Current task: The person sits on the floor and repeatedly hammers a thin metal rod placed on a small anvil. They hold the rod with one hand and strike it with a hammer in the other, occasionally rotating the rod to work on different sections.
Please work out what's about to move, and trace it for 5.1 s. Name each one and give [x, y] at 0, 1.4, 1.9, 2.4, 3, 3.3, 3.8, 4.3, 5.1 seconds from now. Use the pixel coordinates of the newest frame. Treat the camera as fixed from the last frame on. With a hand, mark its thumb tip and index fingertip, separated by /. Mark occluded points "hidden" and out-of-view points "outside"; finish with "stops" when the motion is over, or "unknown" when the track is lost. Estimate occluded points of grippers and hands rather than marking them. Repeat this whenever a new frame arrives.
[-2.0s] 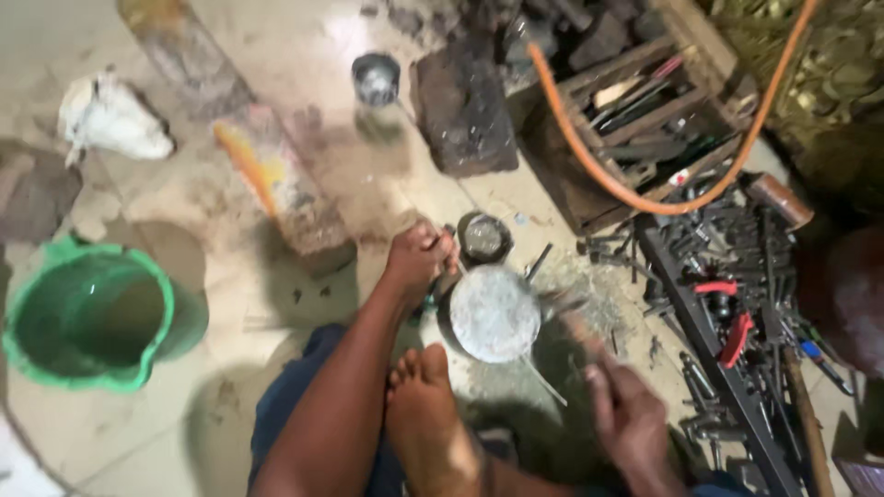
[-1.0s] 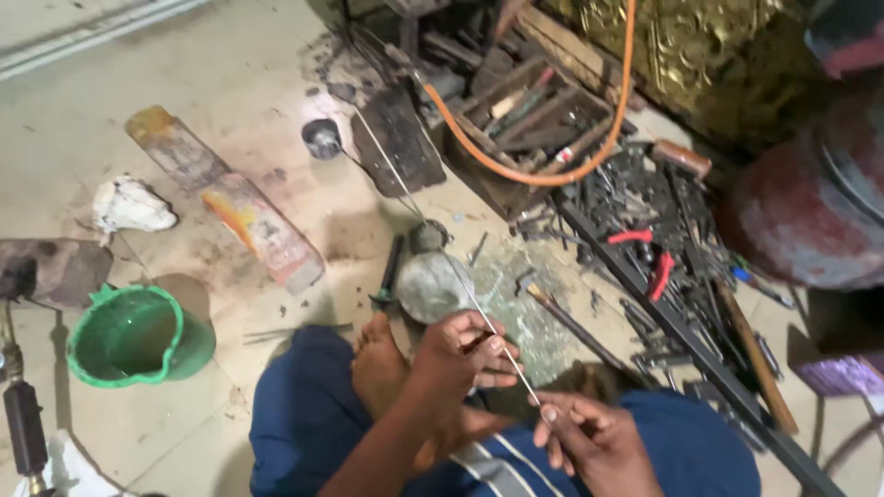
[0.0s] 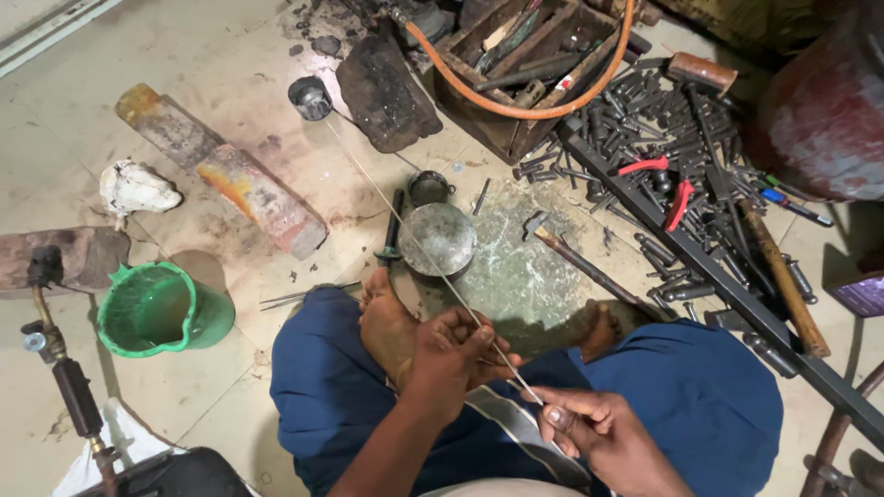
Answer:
thin metal rod: [437, 268] [504, 305] [518, 325] [524, 327] [532, 332] [486, 263] [411, 149] [476, 266] [478, 257]
small hammer with wooden handle: [591, 271] [591, 271] [591, 271] [591, 271] [591, 271] [591, 271] [591, 271] [591, 264] [552, 261]
left hand: [490, 327]/[489, 328] [522, 325]/[525, 340] [534, 335]/[535, 350] [517, 314]/[521, 311] [525, 328]/[533, 327] [579, 329]/[599, 283] [415, 140]/[412, 143] [419, 217]/[414, 214] [440, 208]/[429, 210]
right hand: [549, 413]/[527, 396] [575, 432]/[561, 414] [589, 451]/[572, 434] [606, 473]/[593, 458] [625, 406]/[616, 391] [730, 333]/[671, 272] [501, 281]/[488, 269] [561, 279]/[568, 265] [565, 267]/[557, 238]

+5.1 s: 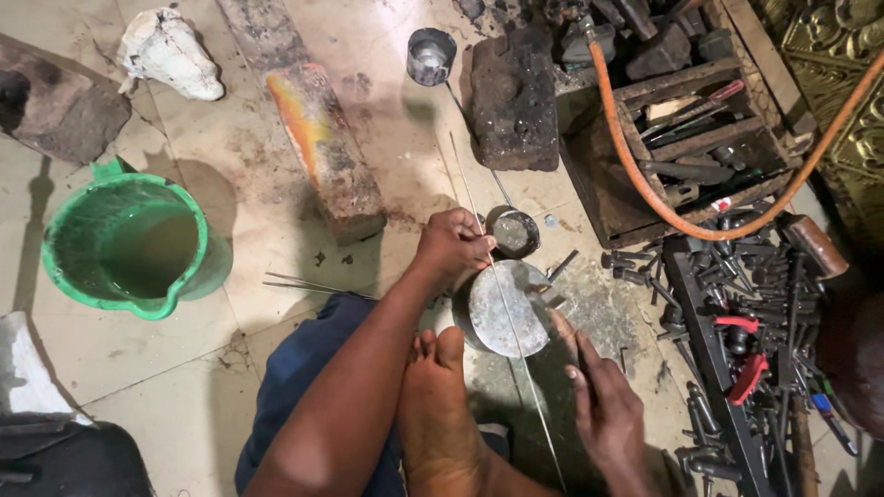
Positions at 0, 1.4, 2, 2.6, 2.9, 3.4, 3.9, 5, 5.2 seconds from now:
thin metal rod: [507, 311] [505, 306] [497, 307] [499, 300] [500, 304] [502, 303] [487, 268] stops
small hammer with wooden handle: [575, 348] [575, 379] [536, 342] [529, 332] [558, 338] [562, 341] [575, 358] [568, 337] [550, 334]
right hand: [594, 370]/[602, 338] [579, 404]/[587, 365] [558, 372]/[557, 334] [548, 359]/[554, 320] [553, 363]/[559, 327] [563, 369]/[573, 336] [569, 380]/[588, 348] [561, 356]/[569, 322] [555, 358]/[563, 322]

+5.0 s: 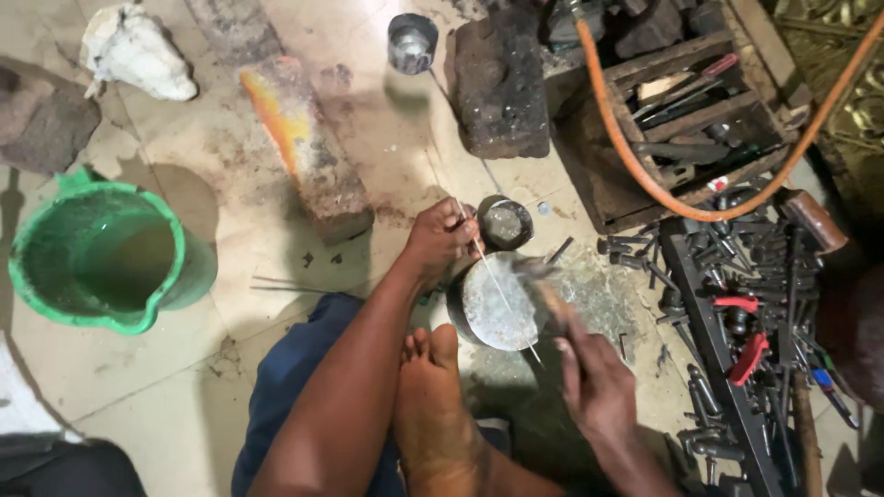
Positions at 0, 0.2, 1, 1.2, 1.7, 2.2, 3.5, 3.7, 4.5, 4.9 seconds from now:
thin metal rod: [481, 255] [481, 256] [477, 255] [474, 252] [486, 277] [481, 265] [473, 228] [471, 224] [467, 224] [463, 222]
small hammer with wooden handle: [566, 324] [548, 322] [574, 341] [554, 344] [569, 340] [573, 370] [585, 352] [574, 341] [555, 351] [582, 365]
left hand: [477, 225]/[471, 221] [475, 224]/[469, 222] [469, 216]/[460, 217] [466, 214]/[458, 215] [470, 220]/[457, 223] [461, 205]/[457, 206] [479, 228]/[474, 218] [477, 231]/[472, 221] [471, 228]/[463, 220] [466, 223]/[460, 215]
right hand: [560, 345]/[566, 310] [553, 347]/[560, 310] [577, 353]/[588, 320] [566, 363]/[565, 331] [576, 362]/[580, 324] [552, 388]/[564, 359] [580, 366]/[593, 330] [574, 361]/[589, 323] [564, 374]/[567, 334] [581, 387]/[587, 350]

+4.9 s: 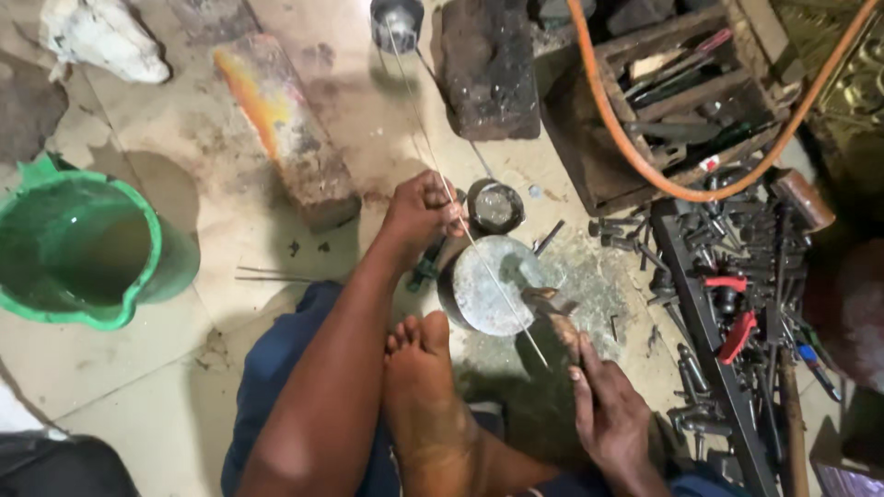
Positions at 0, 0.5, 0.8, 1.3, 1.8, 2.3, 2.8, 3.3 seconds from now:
thin metal rod: [454, 207] [454, 208] [453, 213] [450, 217] [452, 221] [450, 216] [454, 208] [438, 188]
small hammer with wooden handle: [575, 348] [573, 343] [568, 330] [531, 329] [548, 339] [562, 352] [547, 356] [567, 331]
left hand: [458, 208]/[451, 200] [453, 204]/[452, 193] [453, 207]/[449, 194] [452, 211]/[445, 196] [448, 202]/[439, 192] [445, 194]/[436, 186] [468, 220]/[463, 219] [460, 198]/[449, 202]
right hand: [574, 370]/[580, 333] [571, 364]/[580, 326] [570, 354]/[582, 316] [542, 354]/[543, 314] [560, 358]/[559, 329] [568, 373]/[574, 337] [552, 378]/[555, 337] [569, 356]/[577, 320]

